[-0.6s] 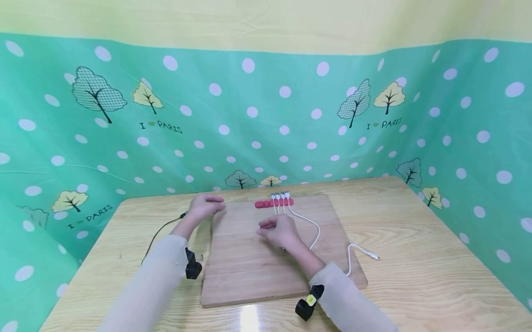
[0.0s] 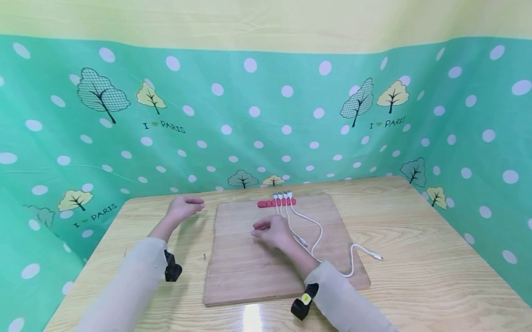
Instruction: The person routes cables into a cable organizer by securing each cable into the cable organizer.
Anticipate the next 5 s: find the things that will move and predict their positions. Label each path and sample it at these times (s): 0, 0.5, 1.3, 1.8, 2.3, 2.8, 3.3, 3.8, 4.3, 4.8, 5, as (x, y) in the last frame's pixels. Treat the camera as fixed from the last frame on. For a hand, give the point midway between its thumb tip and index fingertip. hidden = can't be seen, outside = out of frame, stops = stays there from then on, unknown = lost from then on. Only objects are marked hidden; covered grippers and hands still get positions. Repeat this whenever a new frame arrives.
short black USB cable: (161, 231) (161, 231) (185, 215) (186, 215) (186, 216) (168, 231) (177, 235) (189, 233) (195, 228) (201, 225) (205, 223)
left hand: (198, 204) (182, 208) (174, 218) (175, 220) (175, 222) (178, 220) (177, 215) (184, 212) (190, 206) (197, 201) (201, 199)
right hand: (249, 232) (241, 232) (233, 235) (233, 236) (233, 236) (231, 236) (220, 240) (209, 244) (198, 242) (197, 241) (202, 241)

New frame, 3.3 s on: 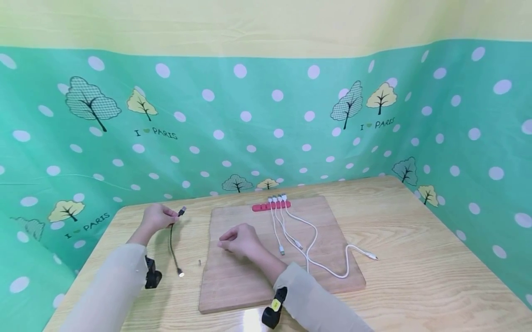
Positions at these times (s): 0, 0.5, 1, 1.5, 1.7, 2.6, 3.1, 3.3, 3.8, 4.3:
short black USB cable: (171, 242) (182, 239) (189, 234) (194, 230) (198, 229) (221, 224) (235, 224) (240, 222) (252, 221) (263, 220)
left hand: (171, 221) (178, 218) (184, 212) (191, 207) (194, 204) (210, 204) (220, 201) (224, 201) (238, 200) (251, 197)
right hand: (214, 245) (204, 249) (193, 248) (192, 247) (196, 247) (223, 243) (237, 241) (243, 240) (254, 239) (262, 239)

